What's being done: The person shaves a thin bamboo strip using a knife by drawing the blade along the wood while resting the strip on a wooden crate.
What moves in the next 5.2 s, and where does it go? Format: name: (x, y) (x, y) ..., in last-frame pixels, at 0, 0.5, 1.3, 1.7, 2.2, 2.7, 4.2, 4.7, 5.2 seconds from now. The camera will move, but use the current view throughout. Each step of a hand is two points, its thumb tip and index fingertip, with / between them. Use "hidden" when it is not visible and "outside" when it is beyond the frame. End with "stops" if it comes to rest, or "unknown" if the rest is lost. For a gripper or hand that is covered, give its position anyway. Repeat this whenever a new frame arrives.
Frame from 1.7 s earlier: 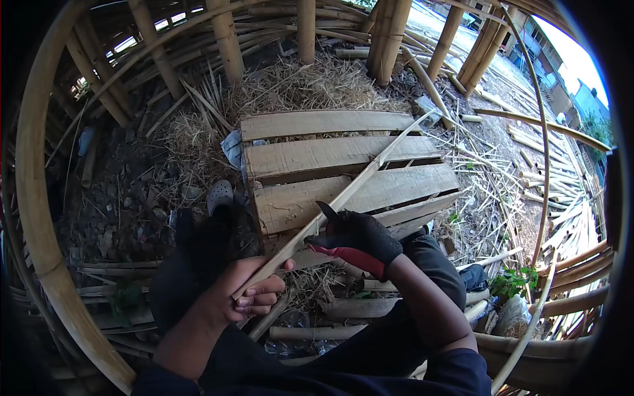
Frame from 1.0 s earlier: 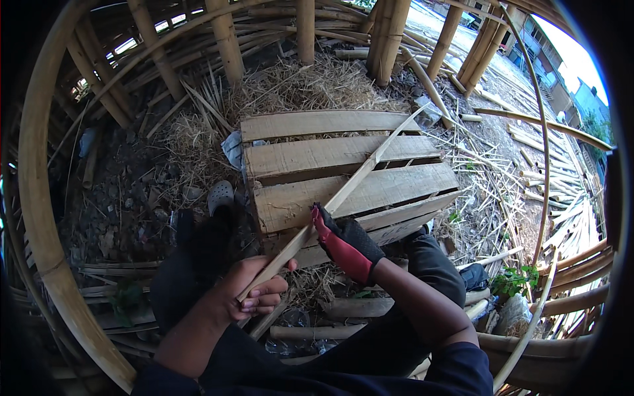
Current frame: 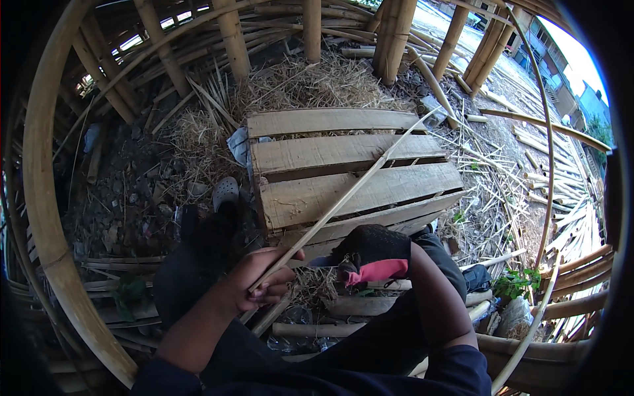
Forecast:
small knife: (329, 261) (349, 216) (327, 234) (333, 227) (350, 219) (380, 173) (353, 182) (378, 164) (378, 170)
left hand: (287, 249)/(303, 255) (295, 246)/(309, 262) (314, 270)/(309, 271) (308, 271)/(306, 274) (309, 271)/(308, 273) (299, 247)/(309, 266) (284, 246)/(297, 263) (281, 247)/(291, 264) (281, 251)/(292, 265)
right hand: (346, 272)/(338, 258) (352, 235)/(354, 226) (320, 264)/(332, 235) (323, 265)/(338, 234) (344, 245)/(368, 219) (390, 175)/(383, 174) (353, 179)/(367, 203) (378, 158)/(382, 189) (376, 165)/(382, 196)

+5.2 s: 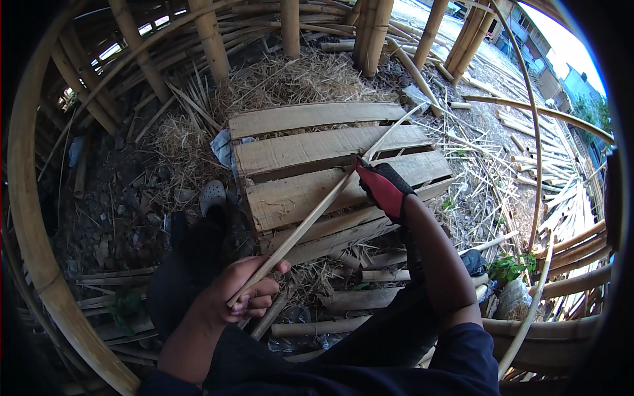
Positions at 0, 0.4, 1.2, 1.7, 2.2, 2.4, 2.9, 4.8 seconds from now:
small knife: (361, 163) (357, 162) (343, 178) (336, 192) (363, 161) (363, 153) (362, 160) (355, 167)
right hand: (358, 158)/(367, 188) (349, 163)/(354, 186) (346, 181)/(352, 196) (334, 207)/(339, 201) (367, 165)/(360, 159) (371, 162)/(365, 162) (372, 166)/(367, 165) (357, 160)/(364, 175)

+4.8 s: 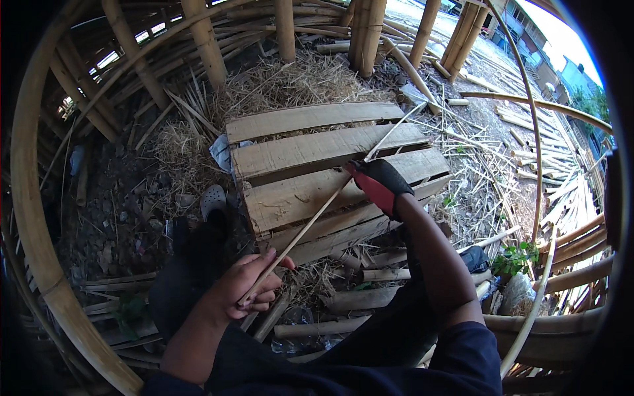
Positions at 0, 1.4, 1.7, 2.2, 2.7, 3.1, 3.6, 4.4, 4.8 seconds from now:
thin bamboo strip: (337, 192) (331, 195) (336, 189) (344, 187) (352, 185) (369, 178) (384, 173) (386, 173) (374, 166)
small knife: (351, 167) (332, 178) (314, 192) (309, 199) (332, 187) (325, 200) (336, 195) (376, 168) (352, 184)
right hand: (352, 160)/(360, 175) (335, 172)/(346, 191) (329, 179)/(339, 196) (328, 186)/(338, 207) (340, 181)/(346, 206) (342, 188)/(351, 212) (356, 182)/(360, 210) (385, 168)/(384, 197) (357, 188)/(359, 203)

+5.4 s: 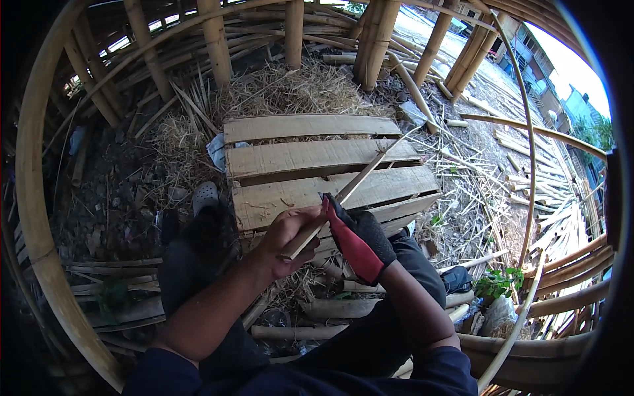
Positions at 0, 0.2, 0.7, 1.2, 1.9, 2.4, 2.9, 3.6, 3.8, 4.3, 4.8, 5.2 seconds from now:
thin bamboo strip: (353, 184) (352, 185) (354, 191) (353, 186) (346, 195) (328, 195) (327, 196) (334, 201) (330, 204) (333, 199) stops
small knife: (326, 200) (324, 202) (261, 270) (330, 268) (368, 178) (352, 168) (316, 194) (355, 180) (330, 194) (354, 175) (351, 176) (307, 196)
left hand: (315, 206)/(325, 214) (313, 205)/(319, 215) (326, 209)/(341, 217) (316, 206)/(330, 213) (291, 230)/(301, 245) (271, 238)/(280, 253) (267, 242)/(277, 256) (270, 242)/(276, 256) (270, 240)/(274, 255) (271, 238)/(280, 254) (269, 244)/(278, 253) (268, 247)/(277, 254)
right hand: (336, 224)/(323, 192) (333, 231)/(321, 197) (280, 290)/(262, 269) (340, 270)/(341, 264) (368, 192)/(369, 197) (354, 164)/(367, 180) (319, 189)/(334, 208) (353, 174)/(369, 193) (336, 190)/(349, 209) (351, 172)/(360, 199) (341, 176)/(347, 200) (320, 186)/(332, 210)

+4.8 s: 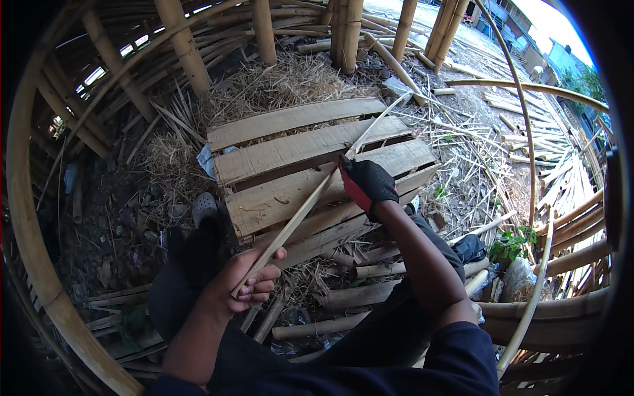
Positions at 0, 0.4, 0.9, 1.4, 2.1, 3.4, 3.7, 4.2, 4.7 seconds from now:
thin bamboo strip: (323, 186) (324, 184) (330, 191) (332, 184) (326, 186) (321, 186) (319, 190) (311, 190) (309, 190)
small knife: (343, 162) (301, 190) (333, 170) (316, 187) (322, 180) (308, 187) (297, 197) (320, 177) (293, 213)
right hand: (332, 164)/(343, 187) (312, 178)/(330, 200) (338, 169)/(351, 184) (328, 174)/(344, 198) (327, 181)/(340, 206) (322, 194)/(325, 188) (313, 189)/(324, 211) (310, 184)/(325, 211) (303, 214)/(321, 222)

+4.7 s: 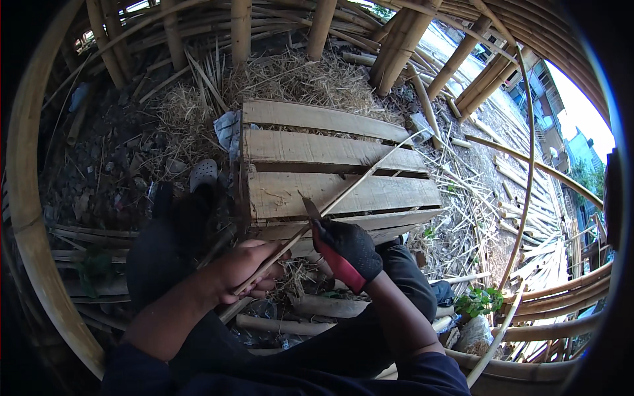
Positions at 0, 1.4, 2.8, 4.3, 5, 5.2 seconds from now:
thin bamboo strip: (342, 195) (343, 200) (341, 200) (359, 204) (350, 205) (352, 208)
small knife: (313, 211) (353, 194) (332, 202) (305, 241) (310, 274) (337, 239)
left hand: (284, 241)/(288, 257) (280, 245)/(283, 263) (278, 241)/(280, 259) (307, 234)/(320, 244) (307, 222)/(319, 236) (311, 228)/(318, 242)
right hand: (325, 216)/(334, 227) (353, 199)/(363, 215) (333, 215)/(337, 223) (315, 263)/(305, 232) (325, 302)/(320, 289) (342, 262)/(330, 255)

